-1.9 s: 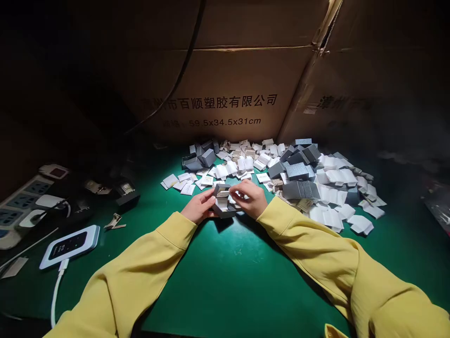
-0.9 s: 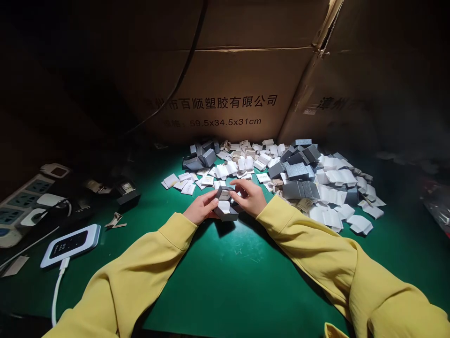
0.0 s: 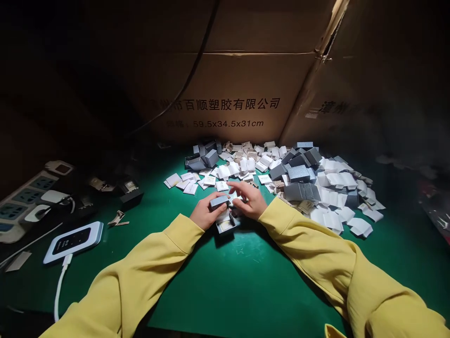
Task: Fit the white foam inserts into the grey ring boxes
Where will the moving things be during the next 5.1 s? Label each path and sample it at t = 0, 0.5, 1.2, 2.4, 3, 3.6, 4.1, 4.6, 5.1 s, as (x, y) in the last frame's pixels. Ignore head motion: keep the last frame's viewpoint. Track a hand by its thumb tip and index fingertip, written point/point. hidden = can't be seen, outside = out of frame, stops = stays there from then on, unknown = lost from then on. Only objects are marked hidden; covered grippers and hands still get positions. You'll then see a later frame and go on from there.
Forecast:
grey hinged ring box: (223, 212) (214, 209) (210, 206) (220, 213) (208, 204) (215, 197) (216, 192) (219, 192) (220, 193)
left hand: (229, 205)/(228, 197) (219, 197)/(222, 193) (209, 186)/(219, 188) (223, 203)/(231, 195) (215, 189)/(223, 193) (220, 181)/(228, 184) (217, 184)/(217, 180) (219, 186)/(217, 182) (225, 187)/(216, 185)
right hand: (231, 198)/(226, 185) (237, 175)/(228, 165) (237, 196)/(232, 186) (238, 202)/(229, 188) (230, 211)/(224, 191) (234, 197)/(231, 182) (232, 197)/(230, 181) (224, 201)/(222, 185) (226, 204)/(224, 191)

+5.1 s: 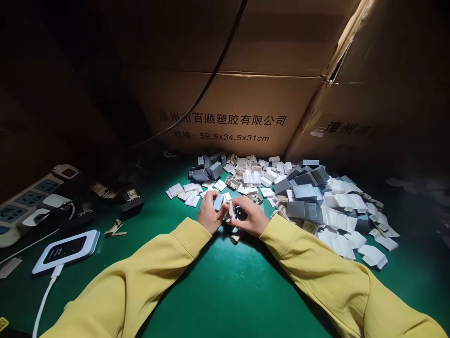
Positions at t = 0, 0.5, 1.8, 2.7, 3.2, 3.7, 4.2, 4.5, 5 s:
grey hinged ring box: (224, 207) (224, 208) (224, 208) (224, 209) (223, 208) (222, 205) (223, 206) (222, 204) (219, 198)
white foam insert: (231, 209) (231, 212) hidden hidden hidden hidden hidden hidden (226, 198)
left hand: (229, 203)/(220, 199) (231, 203)/(220, 200) (228, 203)/(221, 199) (234, 207)/(224, 197) (234, 207)/(225, 196) (232, 206)/(224, 196) (234, 206)/(226, 199) (230, 201)/(225, 198) (224, 194)/(219, 190)
right hand: (229, 220)/(227, 206) (227, 219)/(231, 211) (226, 219)/(224, 205) (228, 218)/(224, 212) (227, 219)/(226, 215) (225, 217)/(227, 219) (227, 224)/(222, 220) (225, 224)/(219, 212) (227, 214)/(224, 205)

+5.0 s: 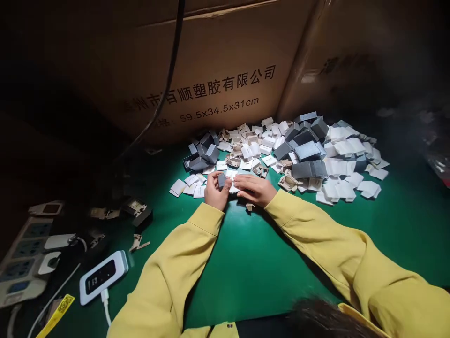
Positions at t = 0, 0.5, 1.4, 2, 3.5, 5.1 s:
grey hinged ring box: (226, 183) (235, 187) (234, 180) (251, 189) (256, 192) (355, 133)
left hand: (231, 178)/(222, 174) (228, 180)/(222, 173) (234, 185)/(225, 171) (254, 199)/(244, 177) (248, 199)/(251, 181) (338, 138)/(357, 124)
right hand: (238, 196)/(233, 188) (243, 197)/(237, 189) (248, 187)/(242, 183) (254, 202)/(248, 191) (254, 194)/(254, 198) (352, 144)/(348, 131)

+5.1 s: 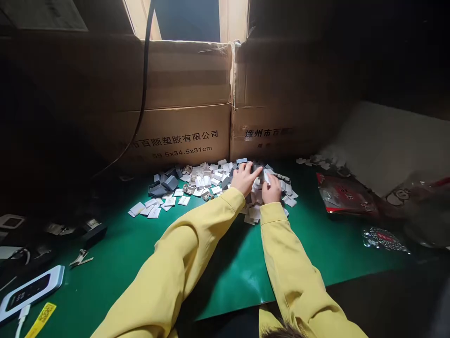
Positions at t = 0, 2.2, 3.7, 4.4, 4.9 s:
grey hinged ring box: hidden (167, 185) (177, 211) (142, 208) (128, 205)
left hand: (250, 177)/(260, 169) (172, 190)/(169, 181) (168, 200)/(178, 205) (138, 202)/(150, 199) (118, 205)/(130, 201)
right hand: (264, 182)/(263, 173) (155, 282)/(131, 300) (187, 214)/(186, 207) (188, 220)/(183, 216) (186, 226)/(182, 229)

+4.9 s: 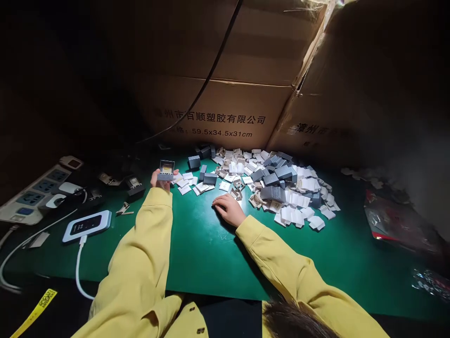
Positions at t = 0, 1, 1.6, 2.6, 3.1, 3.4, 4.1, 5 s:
grey hinged ring box: (166, 172) (170, 173) (205, 185) (219, 197) (220, 196) (222, 200) stops
white foam insert: hidden (192, 178) (219, 184) (230, 201) (234, 192) (232, 194) hidden hidden
left hand: (157, 169)/(169, 168) (165, 171)/(175, 172) (198, 179)/(207, 180) (217, 190)/(220, 190) (215, 190)/(219, 187) (219, 194)/(224, 191) (221, 198)/(223, 193) (221, 197)/(222, 192)
right hand: (216, 205)/(211, 207) (191, 184)/(191, 176) (221, 184)/(224, 182) (234, 192)/(234, 193) (236, 190)/(237, 186) (234, 193)/(235, 186) (224, 204)/(220, 206) (225, 209)/(218, 209)

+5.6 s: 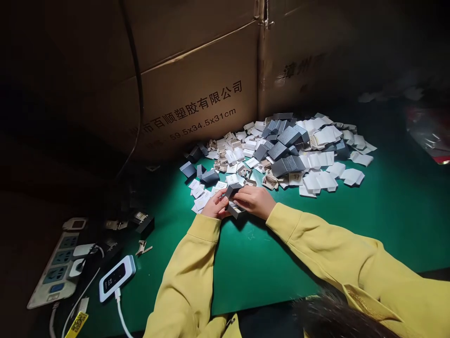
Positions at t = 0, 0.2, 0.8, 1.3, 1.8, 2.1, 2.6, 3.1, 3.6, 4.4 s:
grey hinged ring box: (233, 201) (234, 201) (233, 203) (231, 202) (229, 201) (230, 201) (227, 196) (210, 192) (209, 191) (217, 192)
white foam insert: (235, 207) hidden hidden hidden (229, 205) (229, 206) (227, 199) (210, 193) (209, 193) (217, 194)
left hand: (230, 197)/(231, 190) (231, 198)/(232, 190) (232, 199)/(235, 190) (230, 198)/(233, 189) (226, 197)/(230, 188) (226, 197)/(229, 188) (220, 192)/(226, 185) (203, 187)/(212, 182) (201, 186)/(210, 180) (208, 189)/(211, 179)
right hand: (235, 200)/(232, 199) (233, 203)/(235, 200) (233, 204)/(235, 201) (231, 202)/(235, 201) (230, 199)/(232, 200) (231, 200)/(231, 199) (236, 195)/(233, 197) (228, 177)/(226, 178) (226, 172)/(223, 171) (231, 162)/(228, 161)

